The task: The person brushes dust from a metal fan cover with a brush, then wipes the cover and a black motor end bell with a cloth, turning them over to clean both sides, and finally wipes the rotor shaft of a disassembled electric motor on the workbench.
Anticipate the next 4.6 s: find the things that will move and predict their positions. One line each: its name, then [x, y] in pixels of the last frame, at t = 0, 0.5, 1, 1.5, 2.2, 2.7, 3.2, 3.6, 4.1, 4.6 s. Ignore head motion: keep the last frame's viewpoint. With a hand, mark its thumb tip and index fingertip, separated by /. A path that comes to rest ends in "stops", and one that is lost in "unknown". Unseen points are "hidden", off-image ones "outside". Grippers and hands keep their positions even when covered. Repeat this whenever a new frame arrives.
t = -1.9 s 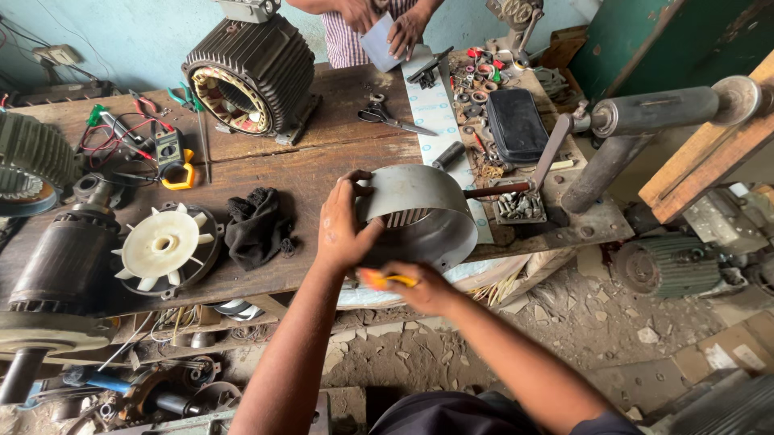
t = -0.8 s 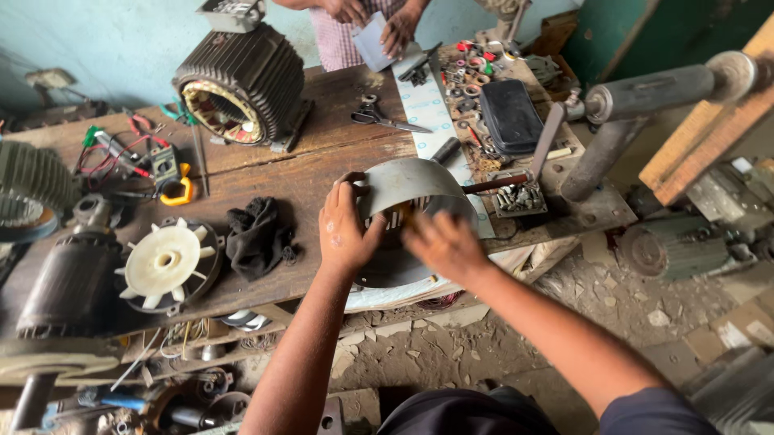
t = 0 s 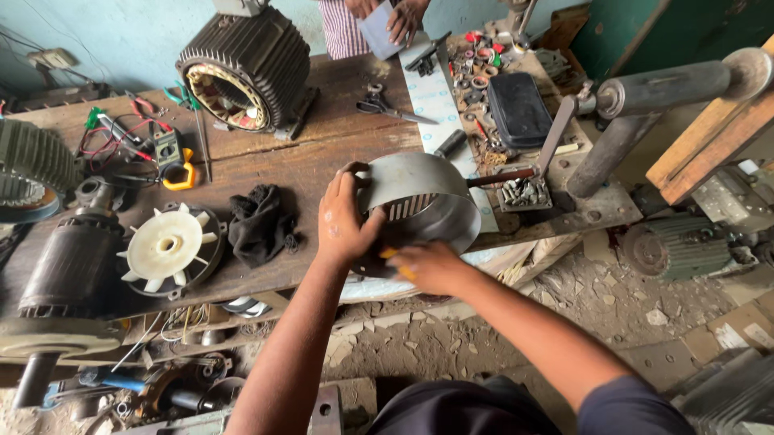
grey metal fan cover: [414, 211] [406, 211] [415, 205] [418, 211] [413, 214] [417, 211] [381, 235] [389, 243] stops
yellow-handled paintbrush: [397, 261] [421, 231] [390, 256] [419, 264] [466, 258] [416, 275] [428, 255] [433, 264] [376, 226] [386, 217]
left hand: [380, 210]/[362, 176] [371, 197]/[352, 165] [388, 201]/[365, 172] [394, 207]/[370, 177] [376, 214]/[357, 185] [379, 212]/[366, 183] [338, 184]/[337, 177] [343, 203]/[326, 191] [403, 307]/[366, 287] [405, 309]/[371, 297]
right hand: [391, 277]/[383, 258] [411, 250]/[407, 229] [382, 269]/[377, 246] [413, 277]/[414, 264] [456, 290]/[460, 272] [417, 301]/[418, 281] [430, 286]/[430, 264] [436, 277]/[436, 269] [374, 238]/[371, 225] [386, 236]/[380, 228]

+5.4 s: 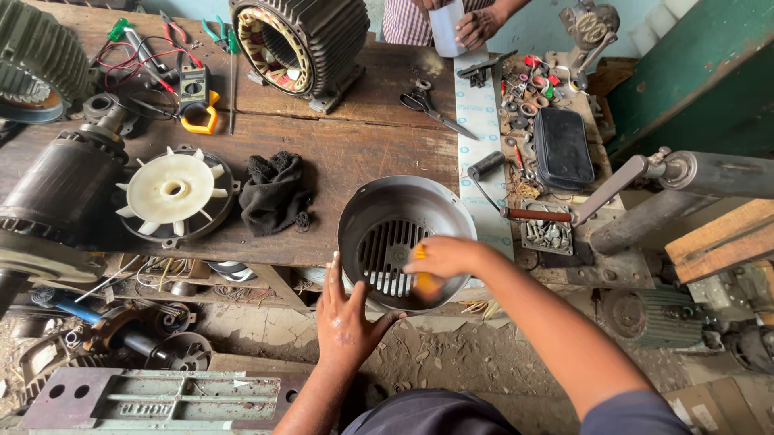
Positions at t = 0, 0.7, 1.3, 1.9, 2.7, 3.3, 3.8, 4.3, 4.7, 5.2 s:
grey metal fan cover: [406, 242] [404, 252] [406, 255] [360, 244] [382, 216] [323, 321] [314, 286] [351, 250] [347, 248] [322, 274]
yellow-handled paintbrush: [423, 268] [522, 291] [436, 313] [419, 285] [466, 209] [451, 209] stops
dark cloth rag: [275, 192] [275, 192] [275, 192] [275, 192] [275, 192] [275, 192] [338, 161] [376, 191] [383, 194] [353, 228]
left hand: [398, 316]/[364, 289] [397, 232]/[385, 224] [388, 229]/[386, 226] [356, 196]/[346, 197] [351, 168]/[345, 181] [247, 326]/[249, 340] [234, 293]/[240, 314] [340, 196]/[329, 213] [326, 206]/[313, 223] [321, 215]/[304, 228]
right hand: [398, 269]/[415, 273] [565, 315]/[545, 291] [456, 331]/[446, 312] [433, 317]/[430, 295] [444, 280]/[457, 230] [356, 182]/[353, 158] [352, 166]/[341, 142] [385, 225]/[381, 189] [375, 234]/[372, 199] [347, 243]/[352, 203]

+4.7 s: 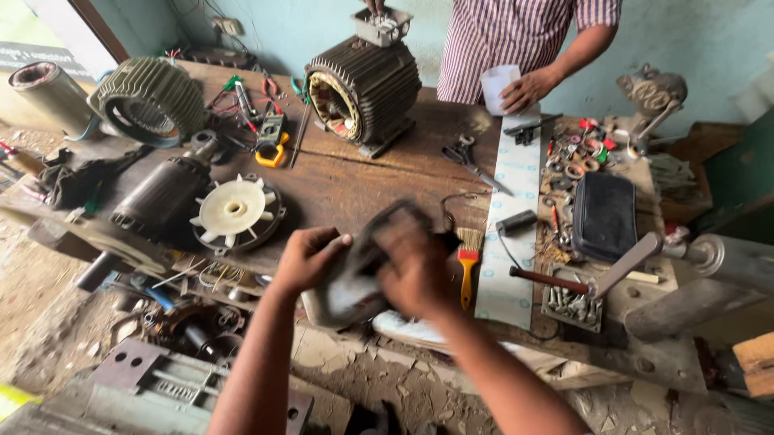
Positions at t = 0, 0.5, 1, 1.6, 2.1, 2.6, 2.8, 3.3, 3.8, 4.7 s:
grey metal fan cover: [360, 280] [329, 300] [359, 282] [327, 292] [357, 281] [360, 271] [360, 273] [343, 278] [342, 279] [354, 280]
dark cloth rag: [393, 236] [357, 262] [390, 216] [347, 221] [377, 211] [405, 215] [404, 220] [408, 241] [361, 209] [365, 208]
left hand: [347, 239]/[335, 252] [338, 246]/[323, 256] [316, 237]/[314, 262] [321, 242]/[317, 243] [307, 245]/[316, 262] [305, 244]/[310, 260] [298, 245]/[304, 262] [272, 261]/[285, 273] [323, 231]/[318, 224] [319, 237]/[318, 249]
right hand: [390, 272]/[390, 239] [358, 275]/[368, 239] [391, 257]/[391, 225] [339, 268]/[350, 233] [351, 259]/[363, 222] [399, 237]/[403, 216] [403, 239]/[409, 217] [416, 245]/[410, 238] [340, 253]/[351, 211] [345, 248]/[355, 207]

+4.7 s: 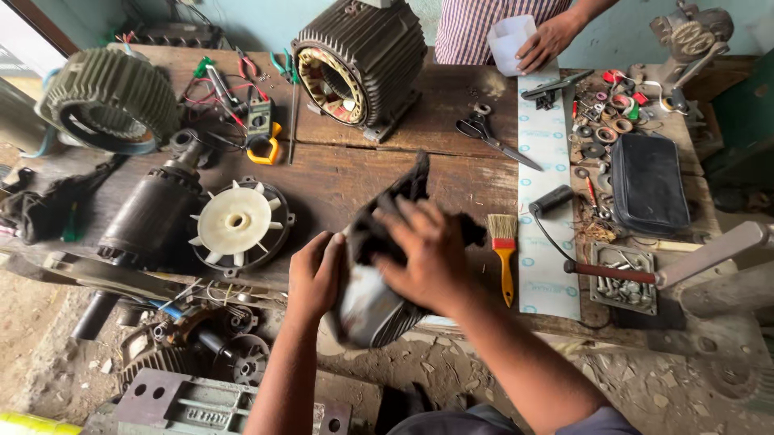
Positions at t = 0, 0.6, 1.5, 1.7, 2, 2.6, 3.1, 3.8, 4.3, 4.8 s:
grey metal fan cover: [381, 284] [384, 254] [390, 248] [392, 247] [385, 249] [395, 244] [380, 248] [369, 243] [372, 244] [358, 245]
dark cloth rag: [399, 217] [397, 278] [390, 289] [401, 269] [391, 265] [374, 241] [446, 228] [386, 261] [393, 265] [401, 267]
left hand: [338, 242]/[337, 254] [335, 202]/[334, 210] [347, 190]/[344, 196] [342, 192]/[341, 200] [334, 197]/[334, 205] [344, 190]/[343, 195] [322, 193]/[323, 199] [307, 194]/[311, 212] [307, 192]/[311, 207] [288, 204]/[300, 213]
right hand: [375, 260]/[381, 211] [396, 275]/[386, 254] [401, 284]/[389, 259] [401, 277]/[391, 255] [403, 270]/[391, 249] [348, 298]/[343, 281] [442, 195]/[432, 196] [379, 285]/[359, 266] [370, 305]/[373, 270] [384, 294]/[388, 276]

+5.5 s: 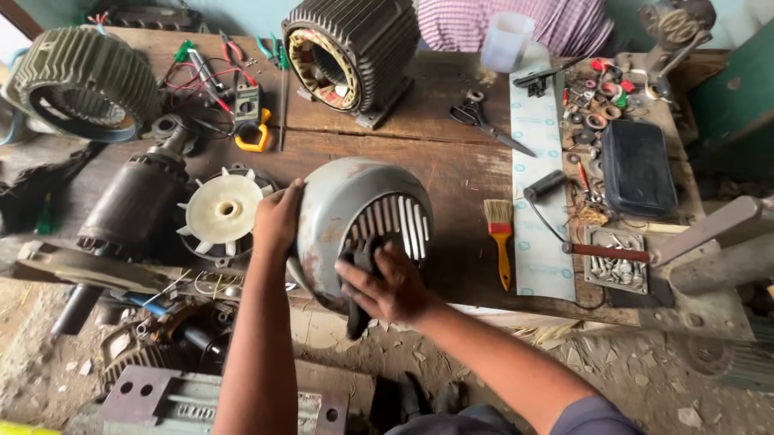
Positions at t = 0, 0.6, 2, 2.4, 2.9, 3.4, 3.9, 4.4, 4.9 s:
grey metal fan cover: [360, 233] [364, 234] [321, 299] [328, 299] [335, 282] [329, 288] [324, 281] [340, 255] [316, 252]
dark cloth rag: [360, 272] [380, 286] [397, 269] [312, 217] [333, 334] [359, 210] [409, 298] [423, 339] [457, 268]
left hand: [299, 180]/[300, 191] [298, 184]/[303, 201] [266, 320]/[275, 296] [273, 321]/[280, 305] [285, 322]/[283, 305] [279, 318]/[283, 299] [266, 331]/[280, 306] [264, 293]/[278, 274] [298, 267]/[280, 258]
right hand: [351, 279]/[346, 258] [362, 302]/[354, 279] [392, 287]/[396, 254] [304, 216]/[300, 224] [371, 370]/[355, 375] [366, 215]/[360, 212] [398, 309]/[399, 294] [440, 361]/[432, 343] [467, 279]/[456, 249]

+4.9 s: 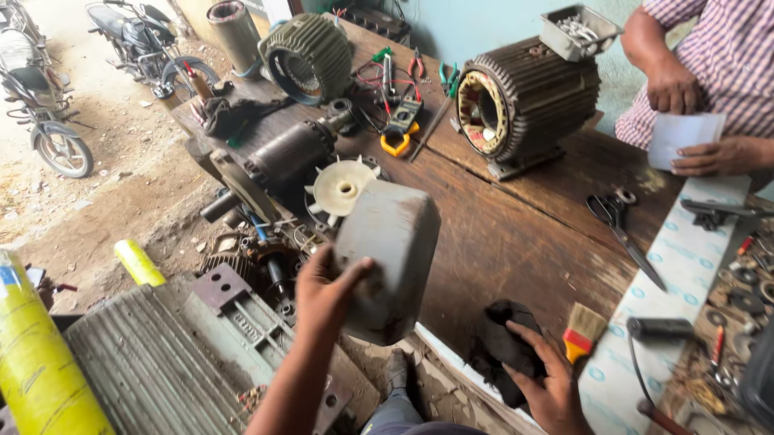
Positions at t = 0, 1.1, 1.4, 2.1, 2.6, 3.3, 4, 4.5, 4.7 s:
grey metal fan cover: [385, 260] [254, 103] [259, 112] stops
dark cloth rag: [505, 348] [469, 279] [431, 244] [300, 24] [532, 226] [576, 226] stops
white plastic fan impeller: [343, 188] [343, 188] [343, 188] [343, 188] [357, 206] [397, 250] [534, 328] [551, 302] [544, 301]
left hand: [366, 263]/[357, 248] [289, 132]/[278, 120] [301, 152]/[294, 143] [355, 234]/[348, 208] [336, 219]/[319, 208] [357, 229]/[349, 212] [432, 305]/[431, 287] [315, 230]/[297, 226] [321, 238]/[307, 227]
right hand: [511, 365]/[515, 330] [481, 293]/[481, 265] [450, 269]/[440, 241] [326, 38]/[318, 29] [551, 230]/[551, 216] [485, 327]/[513, 286] [501, 373]/[494, 349] [505, 320]/[522, 303] [554, 255]/[571, 250]

